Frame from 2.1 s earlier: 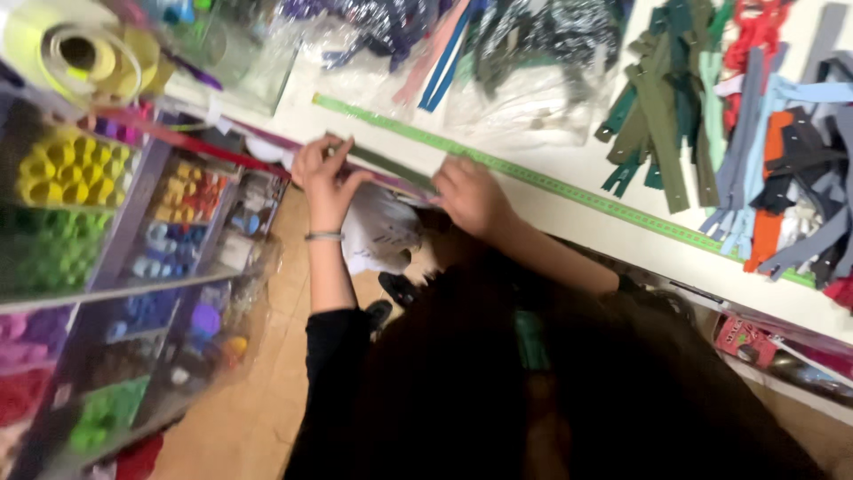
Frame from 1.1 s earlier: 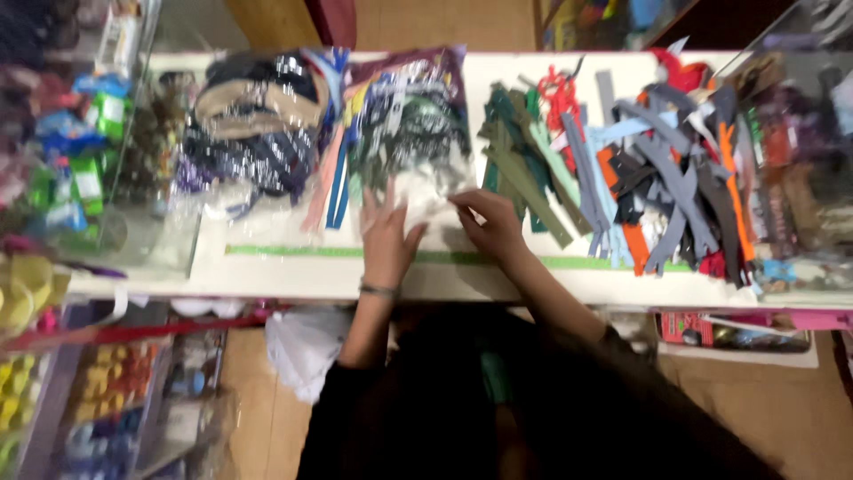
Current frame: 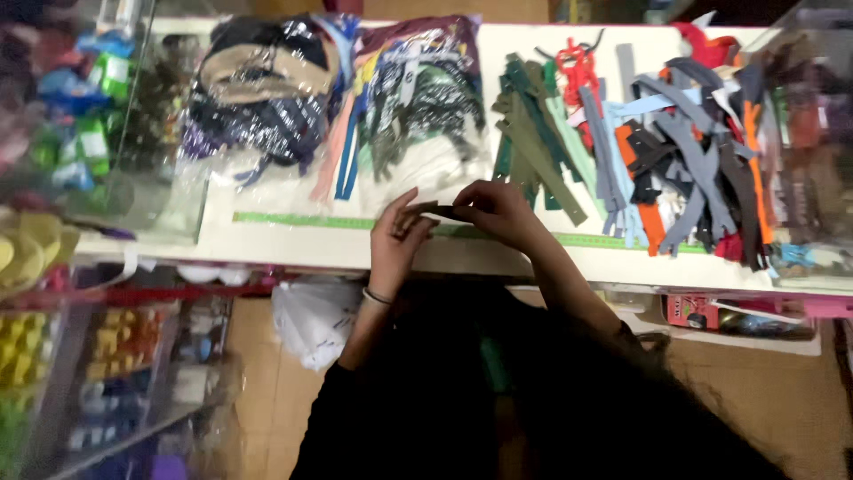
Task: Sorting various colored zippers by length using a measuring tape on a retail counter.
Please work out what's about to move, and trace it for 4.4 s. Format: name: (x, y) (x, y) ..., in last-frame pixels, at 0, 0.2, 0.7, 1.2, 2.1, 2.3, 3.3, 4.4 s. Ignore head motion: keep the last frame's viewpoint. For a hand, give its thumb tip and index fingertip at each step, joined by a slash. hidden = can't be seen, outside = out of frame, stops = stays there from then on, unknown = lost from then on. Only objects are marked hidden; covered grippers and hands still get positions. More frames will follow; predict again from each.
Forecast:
olive-brown zipper: (443, 211) (405, 227) (350, 237) (338, 243) (274, 233) stops
left hand: (431, 223)/(418, 195) (377, 227)/(377, 213) (303, 248)/(299, 244) (305, 257)/(303, 246) (246, 244)/(241, 234) (246, 245)/(241, 235) (247, 251)/(239, 235) (246, 253)/(242, 237)
right hand: (458, 211)/(459, 201) (421, 230)/(421, 222) (406, 238)/(401, 239) (393, 262)/(390, 262) (353, 291)/(331, 261) (347, 286)/(331, 260) (347, 280)/(331, 253) (346, 281)/(334, 249)

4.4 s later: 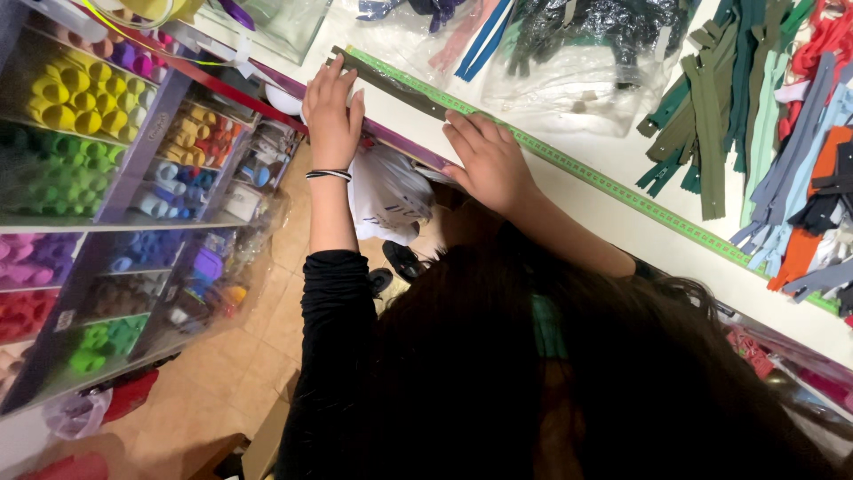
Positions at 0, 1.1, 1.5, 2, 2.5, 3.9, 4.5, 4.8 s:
olive-brown zipper: (392, 87) (397, 91) (401, 94) (477, 107) (534, 127) (497, 20) (492, 28) (492, 28)
olive green zipper: (709, 140) (709, 140) (709, 140) (709, 140) (709, 140) (719, 92) (626, 124) (517, 132)
left hand: (356, 93)/(357, 74) (356, 95)/(363, 83) (363, 98)/(366, 86) (433, 153)/(448, 148) (519, 128)/(523, 121) (530, 92)/(535, 75) (596, 147)/(607, 137) (498, 101)/(515, 92)
right hand: (442, 167)/(445, 128) (445, 168)/(451, 128) (447, 169)/(454, 130) (465, 173)/(474, 170) (529, 165)/(543, 153) (670, 141)/(693, 126) (634, 155)/(650, 143) (551, 156)/(558, 148)

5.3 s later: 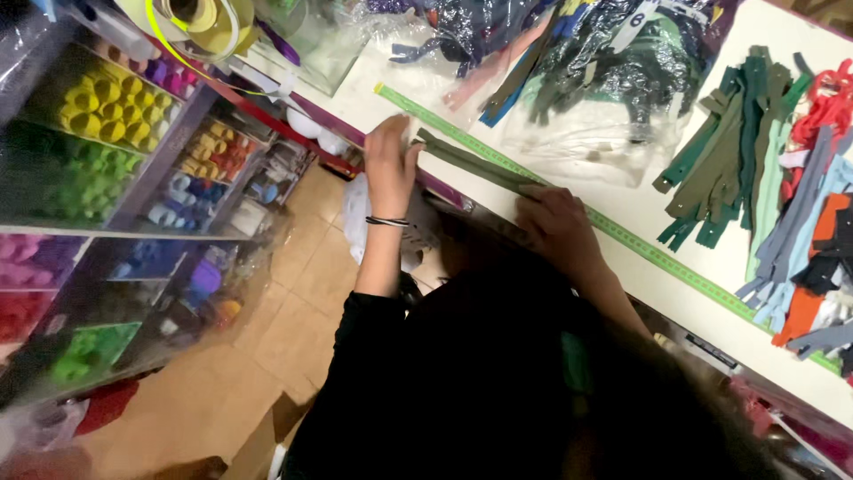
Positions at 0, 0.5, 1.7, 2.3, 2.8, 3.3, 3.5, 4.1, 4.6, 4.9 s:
olive green zipper: (477, 164) (429, 135) (427, 131) (546, 182) hidden hidden hidden hidden hidden hidden
mint green zipper: (769, 187) (769, 187) (769, 187) (769, 187) (769, 187) (769, 187) (769, 187) (769, 187) (769, 187) (821, 164)
left hand: (428, 146)/(411, 122) (388, 128)/(378, 117) (391, 127)/(388, 111) (490, 186)/(495, 180) (595, 164)/(614, 142) (609, 180)/(626, 169) (616, 191)/(628, 184) (623, 191)/(635, 189) (615, 187)/(626, 184) (612, 190)/(621, 187)
right hand: (517, 216)/(521, 205) (476, 234)/(473, 191) (467, 217)/(465, 174) (586, 203)/(589, 191) (610, 144)/(621, 130) (755, 221)/(757, 209) (758, 213)/(772, 208) (773, 217)/(787, 212) (768, 212)/(789, 207) (785, 212)/(792, 208)

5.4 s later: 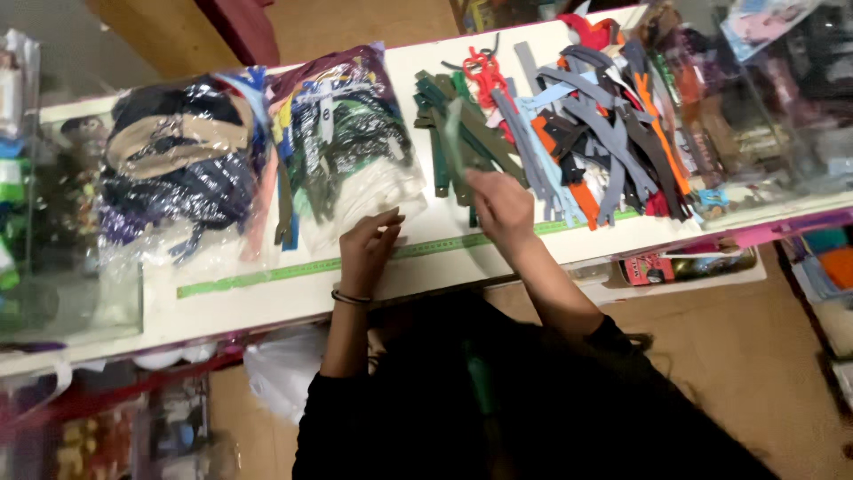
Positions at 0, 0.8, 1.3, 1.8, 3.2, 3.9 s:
mint green zipper: (454, 144) (278, 307) (248, 314) (211, 313) (352, 239) (331, 164)
left hand: (395, 226)/(396, 212) (270, 290)/(233, 290) (255, 320)/(214, 313) (217, 316)/(179, 310) (350, 257)/(340, 254) (370, 231)/(351, 195)
right hand: (475, 184)/(467, 177) (340, 319)/(331, 309) (346, 331)/(326, 314) (320, 355)/(290, 317) (408, 251)/(410, 247) (370, 210)/(353, 180)

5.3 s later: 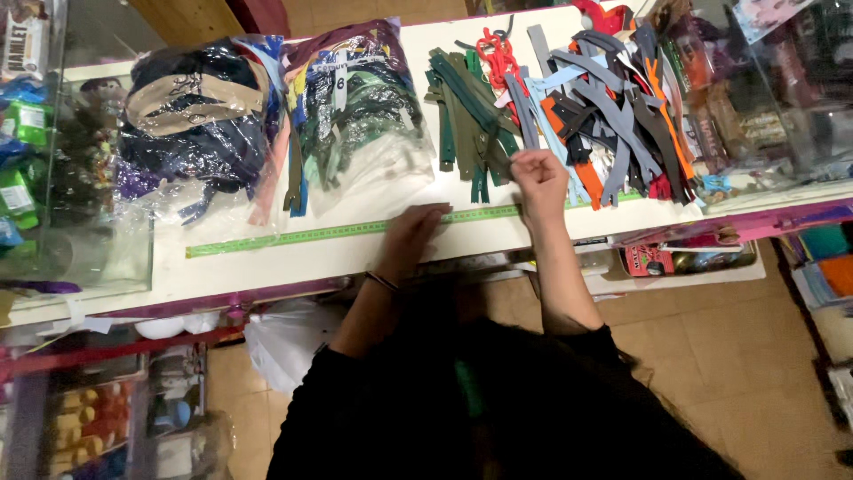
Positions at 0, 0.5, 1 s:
dark olive green zipper: (498, 144) (453, 219) (342, 255)
left hand: (432, 217)/(446, 205) (438, 252)/(439, 231) (319, 256)/(298, 242)
right hand: (508, 167)/(516, 161) (470, 207)/(483, 210) (392, 253)/(391, 247)

